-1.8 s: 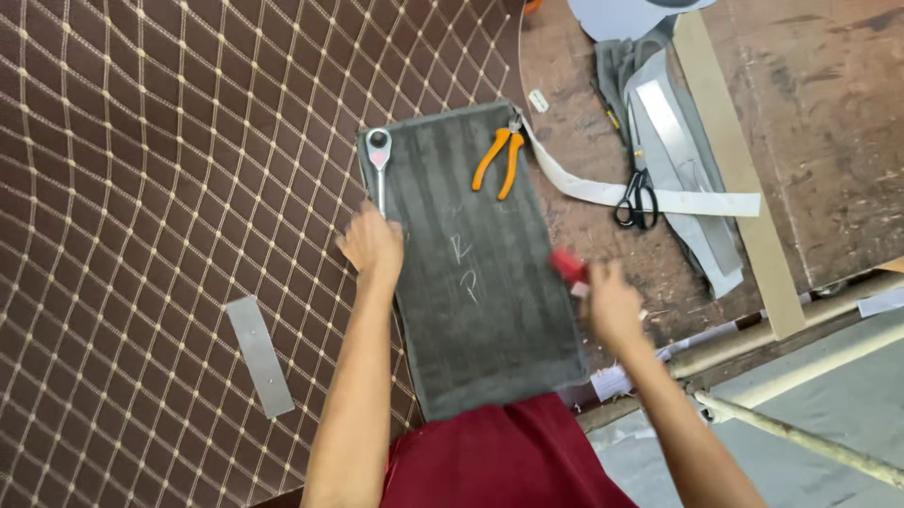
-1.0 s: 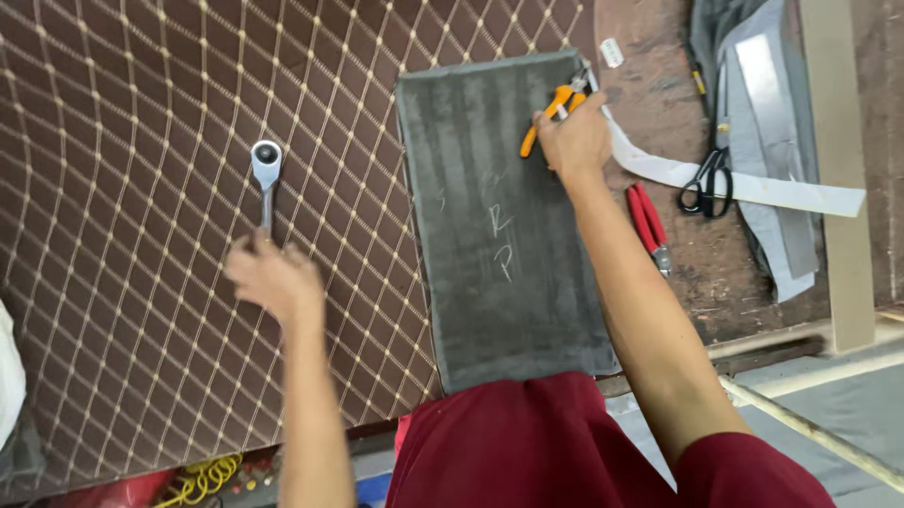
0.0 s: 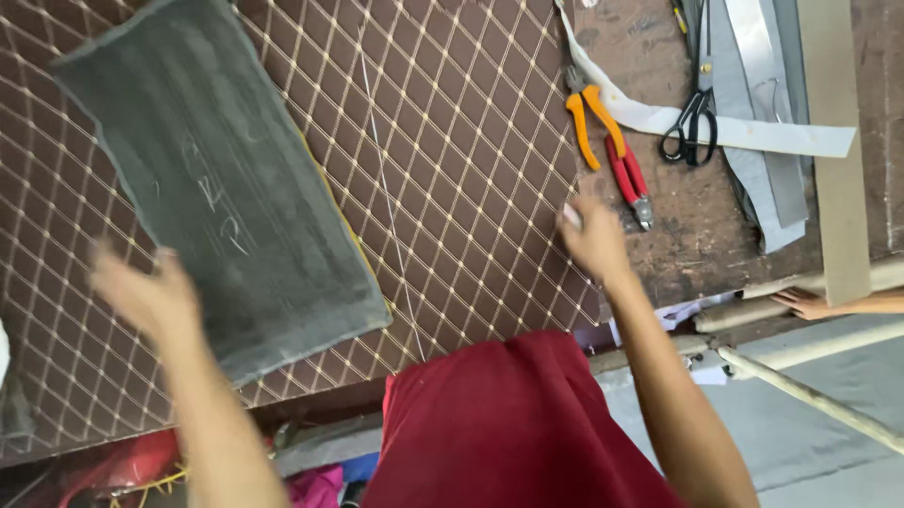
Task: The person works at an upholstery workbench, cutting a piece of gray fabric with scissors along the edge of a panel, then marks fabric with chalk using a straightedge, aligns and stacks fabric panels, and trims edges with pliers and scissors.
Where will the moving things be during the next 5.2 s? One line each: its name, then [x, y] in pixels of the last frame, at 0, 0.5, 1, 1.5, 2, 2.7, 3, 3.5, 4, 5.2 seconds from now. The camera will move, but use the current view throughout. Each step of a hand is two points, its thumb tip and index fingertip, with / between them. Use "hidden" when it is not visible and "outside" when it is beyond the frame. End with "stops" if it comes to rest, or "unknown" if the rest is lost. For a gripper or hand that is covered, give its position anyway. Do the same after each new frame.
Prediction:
gray fabric panel marked RP: [219, 190] [239, 223] stops
white chalk stick: [571, 214] [523, 304] [516, 306] [512, 304] [467, 295] [442, 303] [465, 297] [555, 288] [580, 265] [514, 301]
left hand: [163, 251]/[102, 237] [488, 333]/[489, 265] [500, 334]/[497, 272] [500, 339]/[504, 271] [447, 318]/[426, 246] [436, 318]/[424, 246] [435, 318]/[423, 248] [535, 316]/[545, 253] [560, 296]/[573, 228] [513, 333]/[522, 255]
right hand: [562, 217]/[568, 207] [529, 311]/[518, 294] [521, 315]/[518, 299] [518, 315]/[513, 295] [470, 305]/[463, 283] [452, 314]/[444, 301] [468, 306]/[462, 289] [559, 301]/[560, 284] [585, 274]/[586, 257] [532, 313]/[521, 300]

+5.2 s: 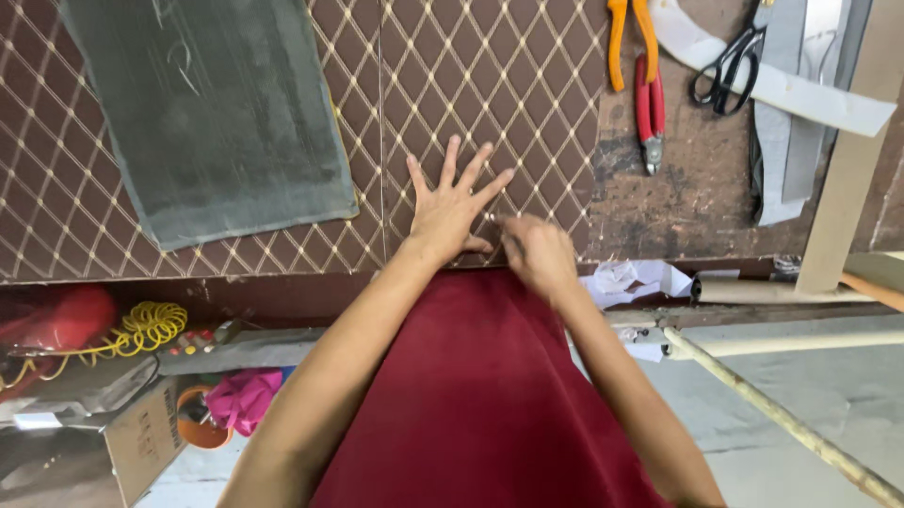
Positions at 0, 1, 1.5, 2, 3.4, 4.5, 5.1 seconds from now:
white chalk stick: [493, 219] [533, 218] [511, 254] [513, 245] [573, 174] [552, 156] outside
brown quilted leather rectangle: [489, 87] [489, 87] [489, 87] [489, 87] [476, 100] [484, 17] outside
left hand: [484, 254]/[513, 170] [485, 255]/[512, 177] [477, 263]/[512, 187] [477, 261]/[513, 186] [406, 129]/[385, 104] [456, 97]/[440, 52] [652, 51]/outside
right hand: [508, 234]/[500, 220] [538, 233]/[535, 216] [514, 271]/[513, 251] [521, 261]/[518, 244] [537, 186]/[556, 152] [542, 174]/[559, 134] outside

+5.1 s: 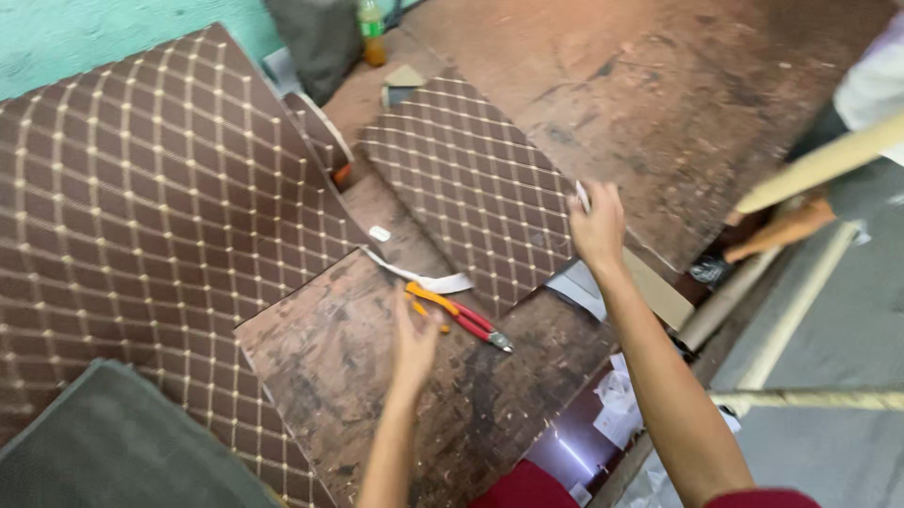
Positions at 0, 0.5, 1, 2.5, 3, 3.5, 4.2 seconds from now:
white chalk stick: [582, 196] [381, 430] [323, 459] outside outside outside outside
left hand: [436, 319]/[395, 286] [335, 506]/[312, 492] outside outside unknown
right hand: [567, 204]/[576, 186] [384, 431]/[385, 430] [312, 473]/[315, 450] outside outside outside outside

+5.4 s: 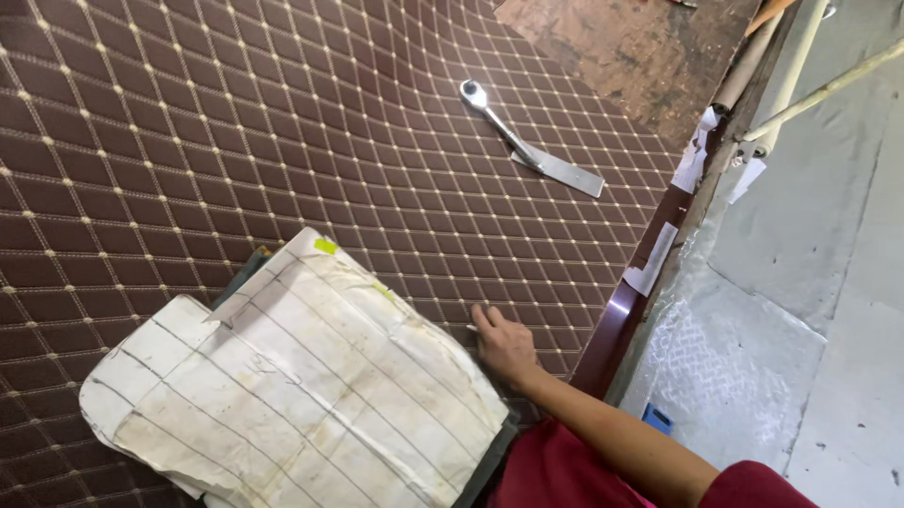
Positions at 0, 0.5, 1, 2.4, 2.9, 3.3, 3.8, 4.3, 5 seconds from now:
chrome ratchet wrench: [501, 127] [501, 127] [498, 110] [625, 31] [630, 23] [635, 17] stops
white chalk stick: [472, 329] [537, 241] hidden hidden hidden [583, 131] [626, 126] [615, 108] [617, 107]
short flat metal strip: [559, 171] [559, 171] [557, 167] [607, 30] [619, 35] stops
rectangular white striped pattern sheet: [318, 395] [318, 395] [318, 395] [318, 395] [323, 437] [391, 347] [539, 171] [524, 156] [526, 153]
right hand: [477, 330]/[472, 303] [546, 247]/[546, 210] [589, 172]/[587, 138] [623, 49]/[635, 32] [628, 50]/[634, 34] [574, 137]/[568, 123] [620, 133]/[605, 125] [609, 123]/[602, 115] [610, 120]/[605, 108]

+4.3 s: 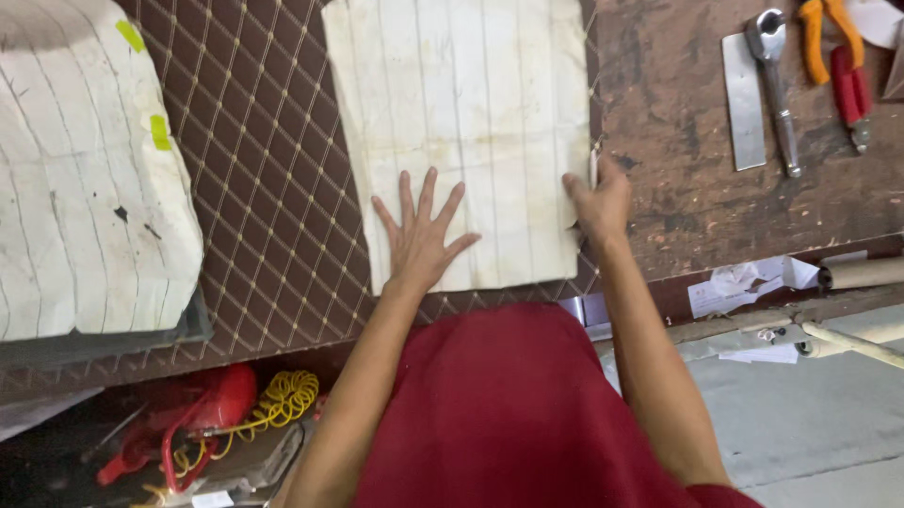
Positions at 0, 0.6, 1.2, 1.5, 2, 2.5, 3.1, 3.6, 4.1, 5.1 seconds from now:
white chalk stick: [593, 168] [600, 169] [586, 168] [559, 175] [395, 127] outside [204, 192] [184, 198] [202, 200] [362, 216]
rectangular white striped pattern sheet: [469, 130] [466, 128] [455, 140] [426, 149] [208, 118] outside outside outside stops
notched white pattern sheet with yellow tape: [78, 176] [78, 176] [78, 176] [78, 176] [78, 176] [78, 176] [45, 142] outside outside outside
gray fabric panel with cross seams: hidden hidden hidden hidden hidden hidden [164, 316] [164, 316] [115, 172] [266, 143]
left hand: [477, 237]/[456, 187] [412, 235]/[380, 194] [375, 181]/[349, 160] [325, 181]/[332, 175] [80, 258]/[113, 271] outside outside outside outside [38, 252]/[11, 235]
right hand: [568, 178]/[578, 162] [575, 176]/[591, 158] [562, 173]/[562, 158] [531, 177]/[526, 160] [366, 144]/[368, 134] outside [175, 199]/[207, 183] [162, 205]/[177, 208] [175, 211]/[210, 199] [342, 204]/[359, 203]

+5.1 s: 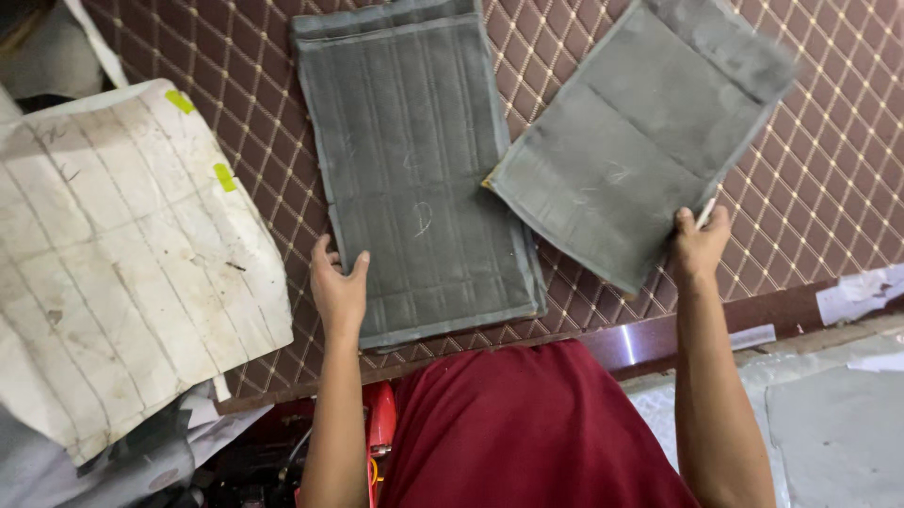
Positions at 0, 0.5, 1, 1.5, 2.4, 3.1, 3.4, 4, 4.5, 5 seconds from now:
white chalk stick: [705, 213] [519, 227] [437, 260] [567, 219] [420, 269] [530, 232] [649, 201] outside outside outside
gray fabric panel with cross seams: [638, 138] [645, 139] [645, 139] [643, 131] [313, 263] [270, 177] [270, 177] hidden hidden hidden
gray ribbed fabric panel marked LD: [417, 183] [399, 202] [337, 235] [210, 243] [136, 197] [136, 197] hidden hidden hidden hidden
gray ribbed fabric panel marked D: [388, 17] [388, 17] [388, 17] [388, 17] [388, 17] [419, 172] [520, 170] [800, 119] [794, 114] [777, 115]
left hand: [362, 255]/[332, 238] [331, 247]/[309, 238] [263, 289]/[248, 282] [228, 281]/[221, 277] [247, 275]/[230, 261] [354, 228]/[326, 201] [469, 199]/[449, 164] [733, 172]/[725, 136] [740, 168]/[736, 136] [729, 170]/[722, 137]
right hand: [681, 202]/[695, 200] [511, 233]/[523, 216] [428, 275]/[428, 238] [565, 241]/[568, 204] [435, 281]/[438, 264] [518, 239]/[527, 226] [640, 210]/[655, 202] outside [898, 181]/[900, 176] [894, 182]/[898, 178]

